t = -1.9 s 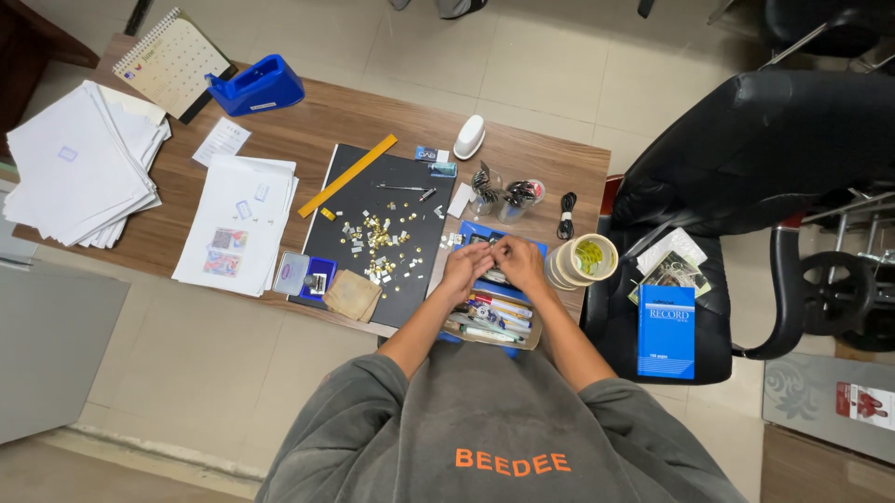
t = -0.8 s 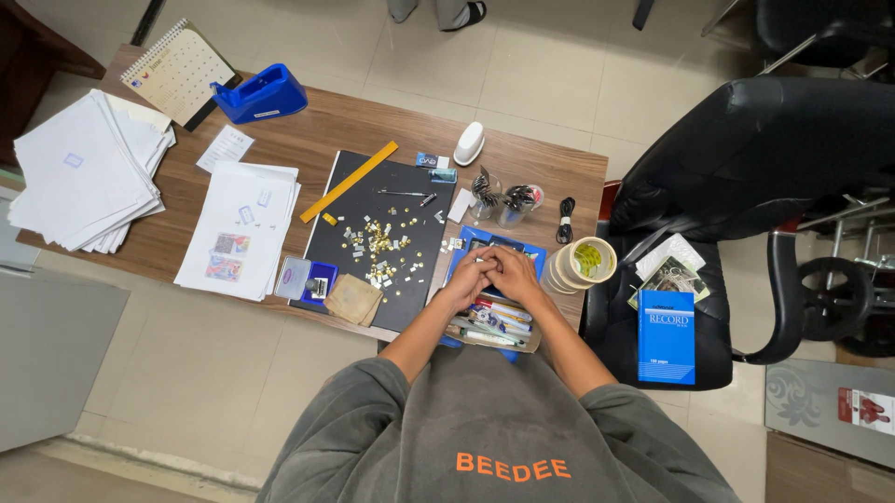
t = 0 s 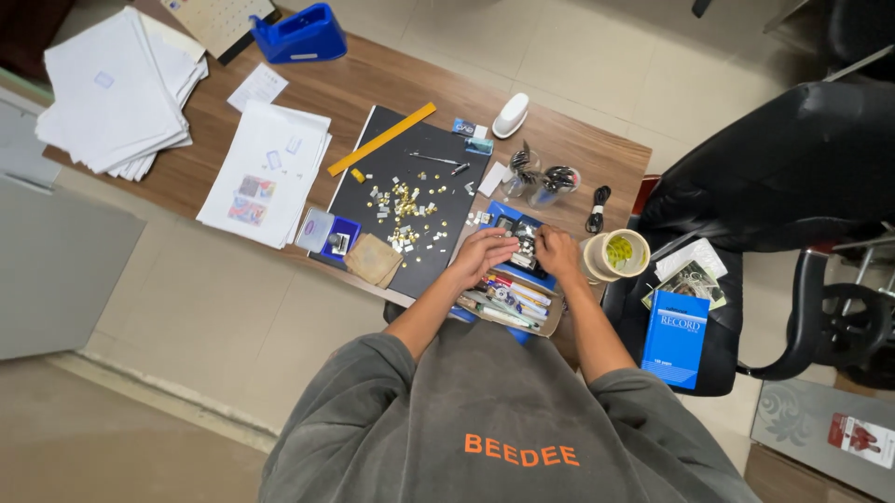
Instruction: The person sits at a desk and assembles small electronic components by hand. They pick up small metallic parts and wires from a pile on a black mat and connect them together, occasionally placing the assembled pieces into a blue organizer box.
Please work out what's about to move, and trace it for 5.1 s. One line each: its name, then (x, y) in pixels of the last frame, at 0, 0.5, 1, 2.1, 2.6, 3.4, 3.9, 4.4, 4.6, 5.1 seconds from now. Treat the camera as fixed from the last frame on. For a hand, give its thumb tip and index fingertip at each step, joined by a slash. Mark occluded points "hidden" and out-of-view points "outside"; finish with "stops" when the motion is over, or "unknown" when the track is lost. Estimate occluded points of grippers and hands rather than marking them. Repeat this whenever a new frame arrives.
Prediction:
small silver metal part: hidden hidden hidden hidden hidden (365, 177) (412, 206) (465, 228) (476, 229) hidden
left hand: (499, 238)/(505, 230) (426, 217)/(426, 210) (391, 201)/(405, 189) (375, 187)/(378, 196) (373, 196)/(372, 188) (376, 163)/(369, 175) (427, 200)/(415, 203) (472, 217)/(460, 229) (487, 219)/(480, 227) (516, 235)/(514, 240)
right hand: (537, 238)/(538, 234) (542, 238)/(542, 235) (453, 208)/(453, 207) (421, 199)/(426, 201) (413, 232)/(418, 230) (400, 198)/(397, 194) (469, 218)/(473, 212) (539, 231)/(545, 224) (513, 237)/(520, 229) (517, 245)/(518, 241)

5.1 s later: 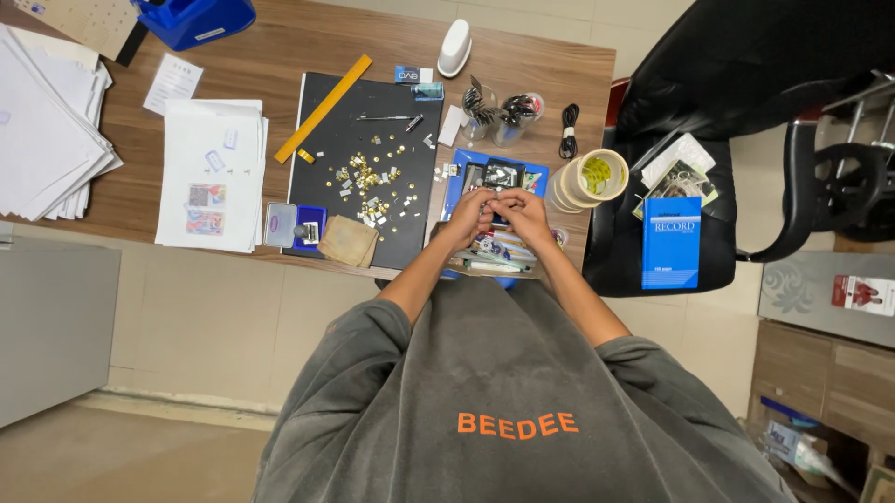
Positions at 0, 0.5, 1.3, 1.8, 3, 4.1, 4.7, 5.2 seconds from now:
left hand: (491, 193)/(489, 199) (496, 181)/(497, 186) (485, 179)/(485, 191) (493, 196)/(492, 179) (486, 194)/(487, 182) (495, 177)/(501, 168) (491, 186)/(493, 179) (373, 207)/(373, 198)
right hand: (494, 204)/(494, 198) (496, 190)/(495, 191) (503, 184)/(507, 184) (490, 203)/(490, 189) (496, 202)/(490, 192) (508, 189)/(513, 183) (505, 187)/(508, 180) (427, 190)/(427, 185)

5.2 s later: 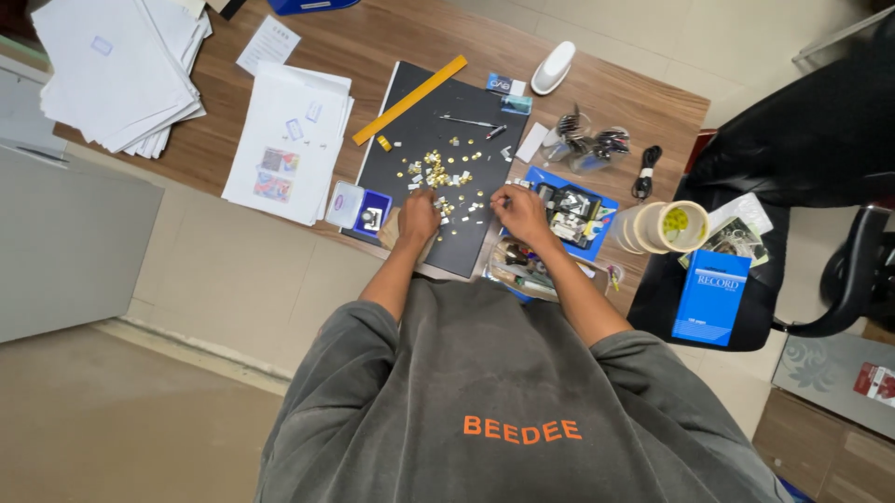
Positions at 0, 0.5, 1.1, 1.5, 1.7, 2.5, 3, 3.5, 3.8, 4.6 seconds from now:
small silver metal part: hidden hidden hidden hidden hidden hidden (408, 184) (431, 192) (444, 202) (506, 219)
left hand: (432, 207)/(434, 198) (438, 207)/(439, 197) (431, 198)/(434, 188) (420, 180)/(426, 183) (438, 196)/(433, 194) (429, 183)/(431, 186) (413, 172)/(414, 175) (434, 177)/(442, 185) (454, 187)/(456, 196) (513, 201)/(522, 213)
right hand: (493, 204)/(494, 199) (449, 221)/(452, 214) (464, 183)/(469, 173) (460, 183)/(462, 175) (460, 185)/(464, 179) (456, 192)/(462, 179) (450, 195)/(455, 181) (433, 187)/(439, 181) (442, 200)/(444, 193) (616, 205)/(620, 203)

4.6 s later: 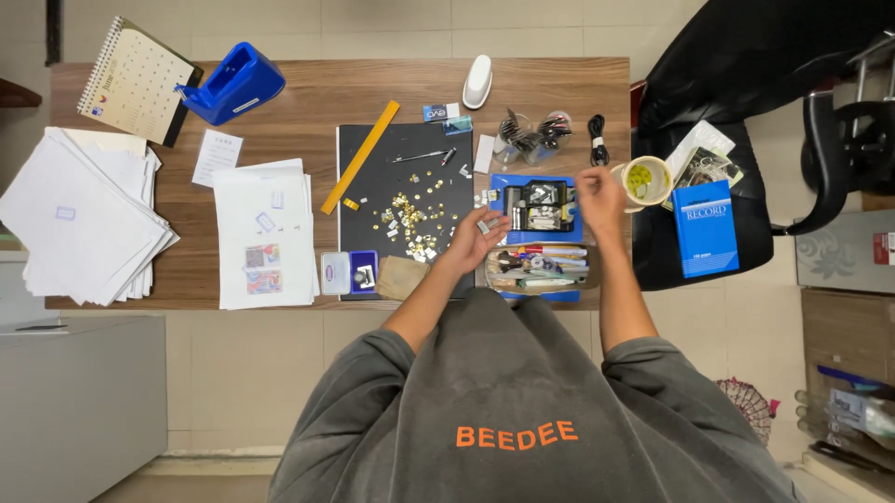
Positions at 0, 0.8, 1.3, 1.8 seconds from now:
small silver metal part: (482, 226) (538, 222) hidden hidden
left hand: (483, 208)/(496, 215) (534, 227)/(547, 212) (525, 219)/(529, 199) (538, 222)/(541, 207)
right hand: (578, 178)/(582, 175) (552, 223)/(555, 217) (544, 199)/(546, 194) (536, 225)/(534, 220)

